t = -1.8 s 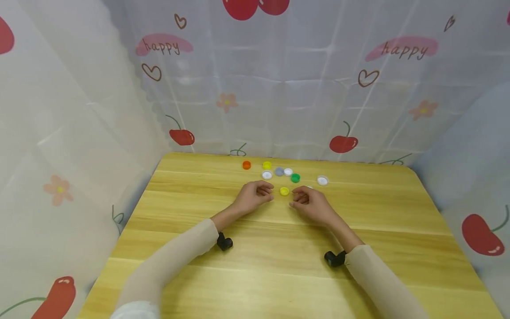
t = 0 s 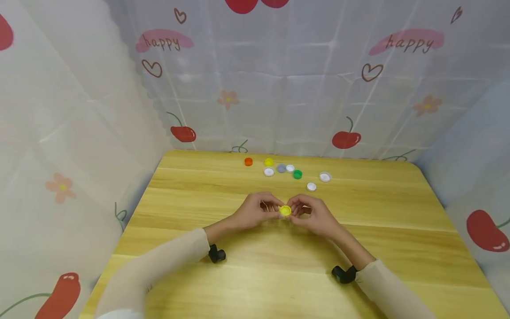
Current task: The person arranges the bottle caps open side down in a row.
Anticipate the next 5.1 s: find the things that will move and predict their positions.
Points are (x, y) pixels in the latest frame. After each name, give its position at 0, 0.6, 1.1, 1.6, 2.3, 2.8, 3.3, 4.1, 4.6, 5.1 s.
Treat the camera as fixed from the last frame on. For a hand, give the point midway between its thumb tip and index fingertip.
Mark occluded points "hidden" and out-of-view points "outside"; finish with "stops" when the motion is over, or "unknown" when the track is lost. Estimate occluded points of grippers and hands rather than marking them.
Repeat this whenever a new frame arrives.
yellow bottle cap with printed top: (285, 211) (287, 219) (283, 222) (276, 214) (278, 212) (280, 211) (275, 216) (235, 216) (217, 219) (216, 220)
left hand: (286, 212) (284, 219) (280, 223) (274, 214) (276, 212) (278, 214) (274, 219) (237, 217) (217, 221) (217, 222)
right hand: (290, 214) (291, 222) (288, 224) (284, 217) (284, 214) (284, 214) (279, 219) (241, 219) (221, 222) (220, 222)

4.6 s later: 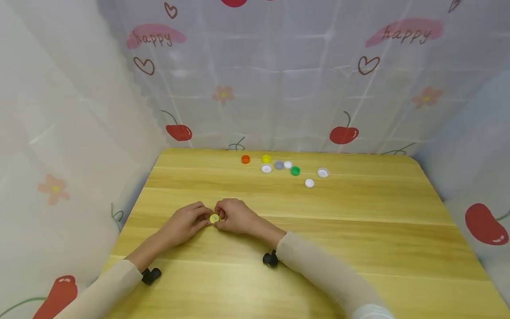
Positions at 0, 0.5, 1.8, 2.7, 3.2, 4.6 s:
orange bottle cap: (245, 159) (245, 159) (245, 159) (246, 160) (249, 172) (263, 206)
left hand: (214, 220) (214, 221) (244, 160) (247, 162) (250, 175) (259, 207)
right hand: (218, 220) (217, 221) (252, 157) (249, 163) (252, 175) (266, 208)

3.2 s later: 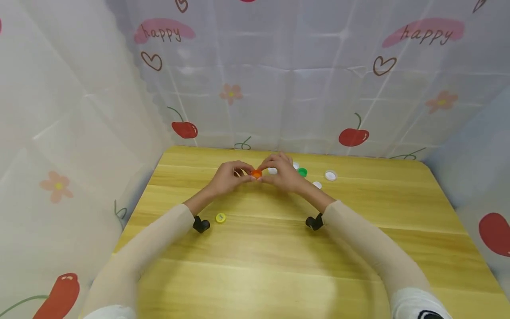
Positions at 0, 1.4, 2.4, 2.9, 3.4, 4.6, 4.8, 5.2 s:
orange bottle cap: (257, 174) (271, 209) (274, 211) (276, 208) (273, 209) (241, 218) stops
left hand: (257, 176) (266, 209) (273, 213) (274, 210) (273, 213) (240, 220) (240, 220) (244, 218)
right hand: (259, 176) (273, 211) (278, 212) (279, 209) (277, 212) (244, 220) (244, 220) (252, 210)

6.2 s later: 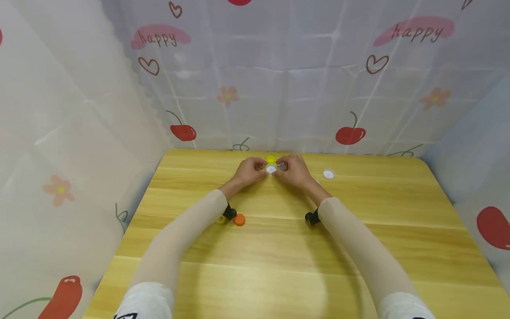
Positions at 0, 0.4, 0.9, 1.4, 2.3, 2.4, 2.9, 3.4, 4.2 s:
white bottle cap: (271, 169) (271, 170) (271, 171) (273, 188) (277, 209) (276, 210) (275, 214) (275, 212) (280, 205)
left hand: (270, 169) (271, 170) (271, 172) (272, 190) (271, 208) (270, 210) (270, 216) (270, 214) (274, 211)
right hand: (277, 168) (275, 170) (275, 173) (277, 190) (281, 212) (281, 213) (280, 216) (285, 212) (283, 208)

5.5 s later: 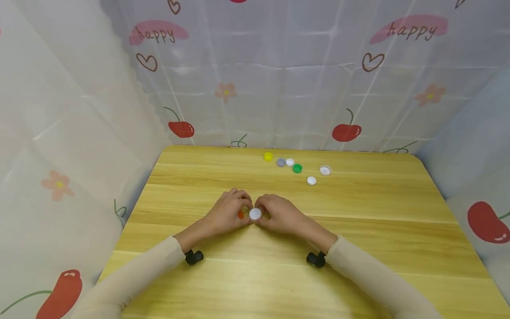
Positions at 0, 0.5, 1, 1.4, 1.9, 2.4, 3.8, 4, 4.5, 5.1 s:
plain yellow bottle cap: (268, 156) (268, 156) (268, 156) (268, 156) (268, 156) (268, 156) (269, 184) (271, 193) (276, 201) (275, 204)
left hand: (255, 217) (254, 217) (258, 196) (264, 175) (264, 159) (267, 157) (268, 187) (270, 197) (272, 201) (271, 205)
right hand: (257, 216) (257, 217) (264, 201) (273, 176) (275, 163) (273, 158) (273, 187) (274, 197) (280, 203) (279, 207)

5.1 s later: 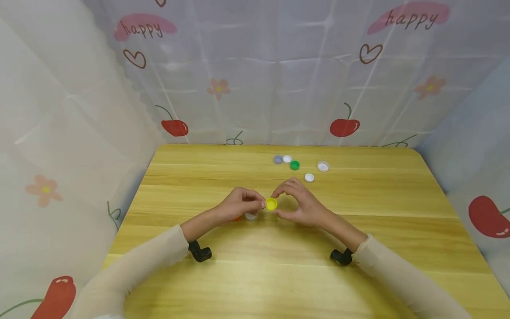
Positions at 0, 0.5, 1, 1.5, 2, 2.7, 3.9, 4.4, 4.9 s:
plain yellow bottle cap: (271, 204) (271, 204) (273, 200) (271, 200) (269, 210) (268, 213) stops
left hand: (267, 205) (268, 206) (270, 205) (270, 203) (268, 212) (269, 215) (275, 164) (278, 160) (278, 161)
right hand: (275, 206) (277, 205) (277, 202) (274, 204) (272, 212) (270, 214) (287, 165) (282, 160) (281, 161)

